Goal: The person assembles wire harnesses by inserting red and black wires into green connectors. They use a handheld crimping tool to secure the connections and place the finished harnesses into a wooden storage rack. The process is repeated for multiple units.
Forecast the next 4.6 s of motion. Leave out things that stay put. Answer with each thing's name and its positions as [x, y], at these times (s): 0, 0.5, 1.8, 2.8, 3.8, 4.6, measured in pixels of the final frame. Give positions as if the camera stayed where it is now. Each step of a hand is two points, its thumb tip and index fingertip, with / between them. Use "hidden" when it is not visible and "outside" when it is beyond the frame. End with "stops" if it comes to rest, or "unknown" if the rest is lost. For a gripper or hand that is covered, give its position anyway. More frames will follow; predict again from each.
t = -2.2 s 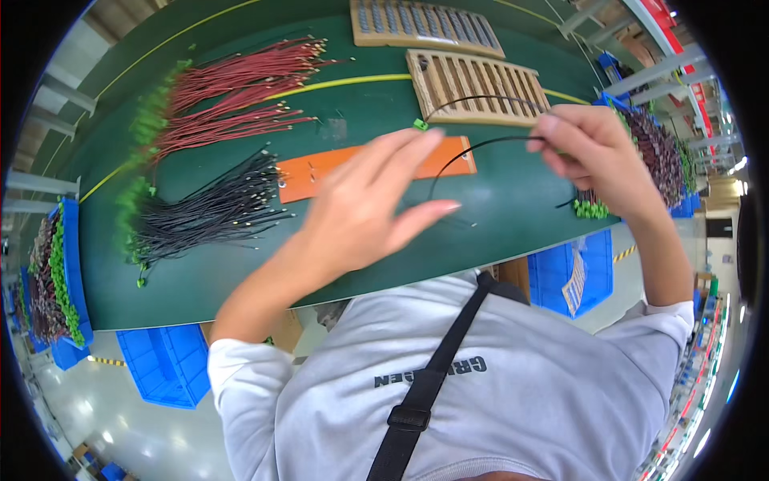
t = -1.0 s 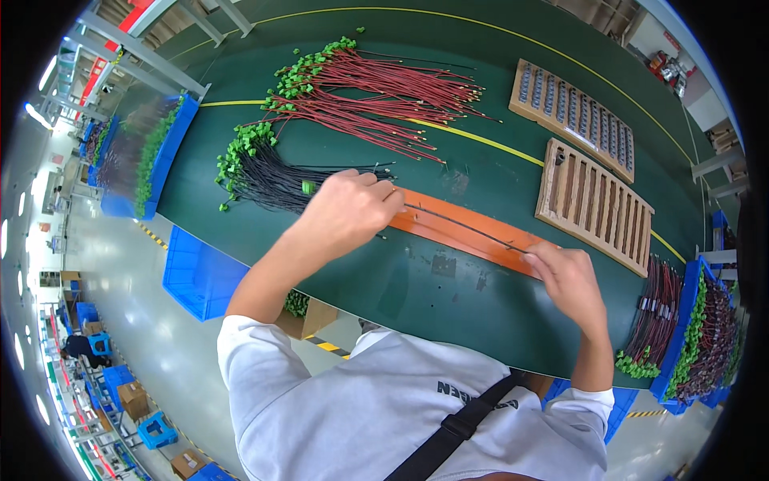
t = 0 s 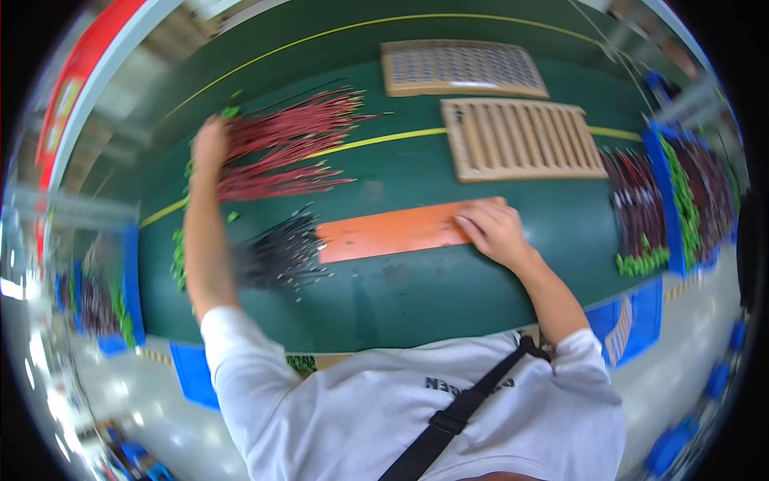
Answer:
black wire with green connector: hidden hidden [361, 255] [363, 255] [424, 216] [403, 219]
red wire with green connector: hidden [159, 199] [361, 255] [363, 255] [424, 216] [403, 218]
dark cylindrical ferrite core: [459, 114] [457, 112] [457, 222] [444, 218] [436, 214] [396, 219]
left hand: [227, 128]/[231, 115] [112, 138]/[118, 129] [413, 240]/[420, 241] [418, 240]/[420, 235] [401, 223]/[399, 219] [341, 247]/[342, 229]
right hand: [462, 219]/[465, 217] [454, 119]/[457, 111] [440, 223]/[430, 200] [454, 207]/[435, 196] [462, 196]/[434, 190] [411, 202]/[385, 206]

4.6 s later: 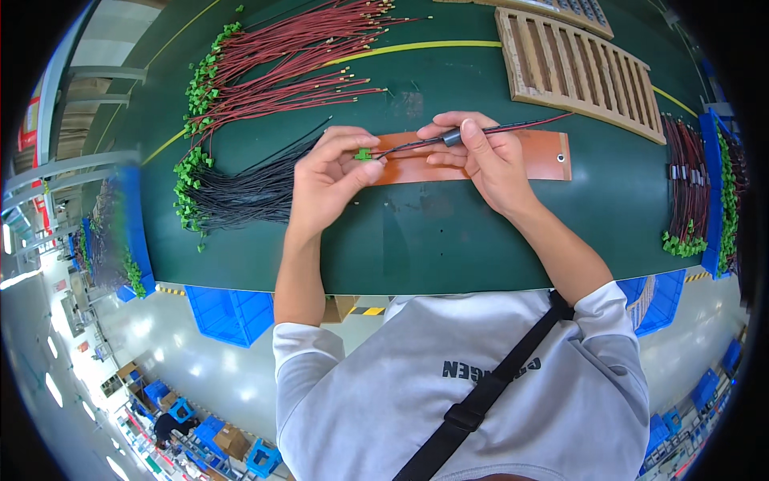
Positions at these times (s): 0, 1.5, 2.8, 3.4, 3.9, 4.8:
black wire with green connector: [457, 138] [453, 150] [452, 150] [454, 150] [432, 126] [389, 86]
red wire with green connector: [457, 137] [456, 147] [455, 148] [457, 147] [343, 118] [386, 79]
dark cylindrical ferrite core: [452, 137] [445, 151] [445, 152] [447, 152] [439, 145] [425, 135]
bundle of black wires: [243, 192] [243, 192] [262, 187] [250, 173] [243, 175] [243, 175]
left hand: [376, 166]/[378, 144] [379, 185]/[371, 163] [260, 187]/[247, 167] [241, 166]/[233, 153] [394, 163]/[422, 137] [390, 153]/[380, 143]
right hand: [470, 120]/[435, 120] [457, 133]/[430, 141] [457, 135]/[434, 149] [458, 136]/[435, 147] [415, 170]/[416, 169] [425, 114]/[415, 127]

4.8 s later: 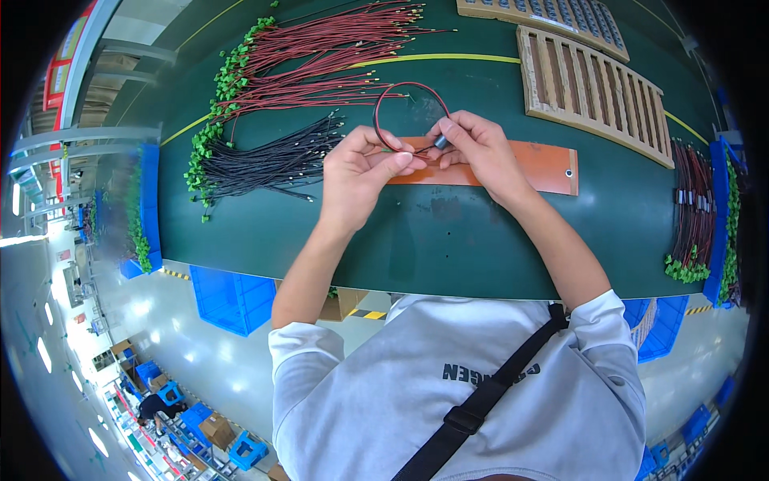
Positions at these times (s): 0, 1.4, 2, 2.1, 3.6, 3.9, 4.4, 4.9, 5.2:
black wire with green connector: [411, 91] [423, 114] [429, 136] [430, 139] [497, 160] [498, 161] [496, 162] [476, 162] [475, 162]
red wire with green connector: [408, 84] [426, 110] [426, 137] [426, 142] [497, 160] [498, 161] [496, 163] [476, 165] [475, 164]
dark cylindrical ferrite core: [441, 141] [433, 147] [443, 143] [445, 144] [460, 159] stops
left hand: [406, 154]/[398, 143] [426, 152]/[416, 150] [437, 153]/[435, 135] [438, 154]/[436, 135] [492, 162]/[492, 162] [491, 163]/[493, 162] [493, 155]/[494, 156] [448, 165]/[452, 157] [449, 160]/[455, 149]
right hand: [443, 121]/[433, 133] [435, 133]/[435, 127] [462, 137]/[470, 129] [470, 134]/[477, 125] [515, 159]/[512, 158] [517, 156]/[516, 154] [521, 158]/[528, 163] [523, 162]/[535, 170] [524, 162]/[535, 171]

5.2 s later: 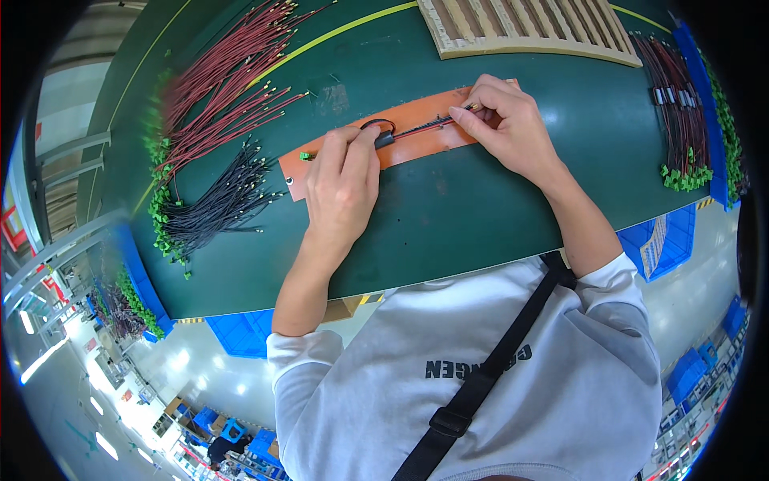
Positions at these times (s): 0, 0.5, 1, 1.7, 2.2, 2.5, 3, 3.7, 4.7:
black wire with green connector: [399, 135] [402, 136] [403, 136] [418, 128] [462, 111] [480, 110] [462, 116] [434, 127] [432, 130]
red wire with green connector: [400, 137] [403, 138] [404, 137] [418, 130] [462, 113] [480, 111] [462, 118] [435, 130] [432, 131]
dark cylindrical ferrite core: [383, 141] [387, 141] [389, 142] [404, 135] hidden hidden hidden [415, 135] [415, 138]
left hand: [371, 144]/[371, 131] [366, 147]/[370, 128] [384, 148]/[373, 151] [425, 134]/[407, 114] [451, 107]/[454, 97] [471, 114]/[468, 122] [486, 104]/[476, 118] [426, 148]/[424, 125] [423, 152]/[429, 126]
right hand: [456, 114]/[474, 119] [454, 114]/[471, 118] [457, 116]/[472, 118] [469, 113]/[482, 115] [497, 97]/[513, 109] [492, 101]/[510, 114] [488, 87]/[509, 105] [493, 101]/[517, 111] [488, 87]/[512, 108]

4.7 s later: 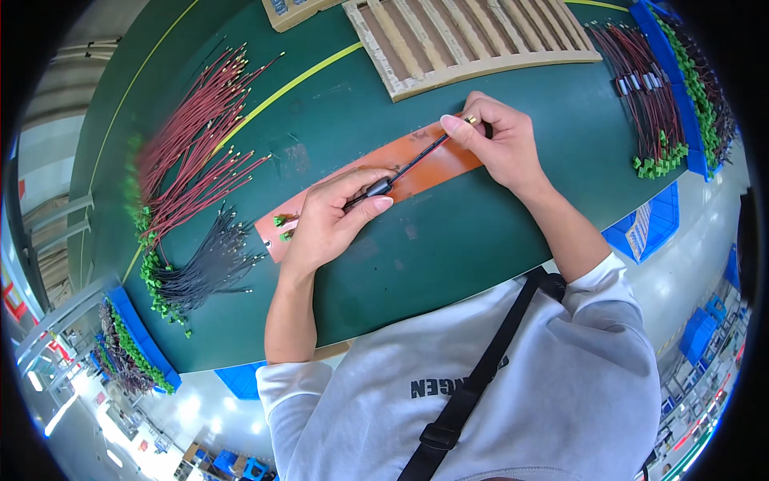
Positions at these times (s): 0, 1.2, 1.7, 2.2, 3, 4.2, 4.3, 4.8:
black wire with green connector: [394, 177] [337, 163] [673, 103] [663, 95] [668, 93] hidden hidden hidden
red wire with green connector: [394, 178] [336, 163] [673, 103] [663, 95] [668, 93] hidden hidden hidden
dark cylindrical ferrite core: [379, 188] [324, 180] hidden [658, 78] [661, 73] hidden hidden hidden
left hand: [388, 201]/[391, 173] [330, 190]/[290, 142] [409, 243]/[432, 254] [420, 226]/[439, 217] stops
right hand: [444, 123]/[471, 138] [394, 185]/[379, 156] unknown

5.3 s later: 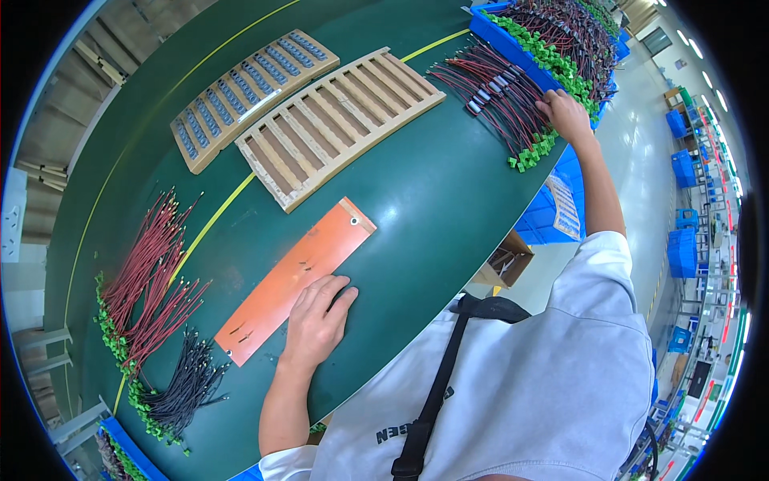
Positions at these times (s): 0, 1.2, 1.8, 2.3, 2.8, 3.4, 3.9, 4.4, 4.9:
empty slotted cardboard tray: [338, 121] [335, 119] [501, 107] [580, 201] [560, 188] [560, 188] [560, 188] hidden hidden
cardboard tray of ferrite cores: [251, 95] [251, 95] [251, 95] [251, 95] [251, 95] [251, 95] [251, 95] [250, 86] [271, 117]
left hand: [344, 303]/[351, 291] [351, 304]/[359, 290] [337, 300]/[347, 293] [439, 308]/[457, 306] [469, 282]/[483, 278] [490, 291]/[492, 281] [380, 312]/[381, 297] [255, 209]/[226, 184] [195, 204]/[185, 191]
right hand: [538, 103]/[546, 100] [413, 69]/[419, 68] [622, 159]/[620, 143] [607, 240]/[608, 242] [474, 240]/[469, 233] [450, 239]/[448, 234] [474, 266]/[482, 271] [210, 101]/[214, 76] [230, 131]/[229, 105]

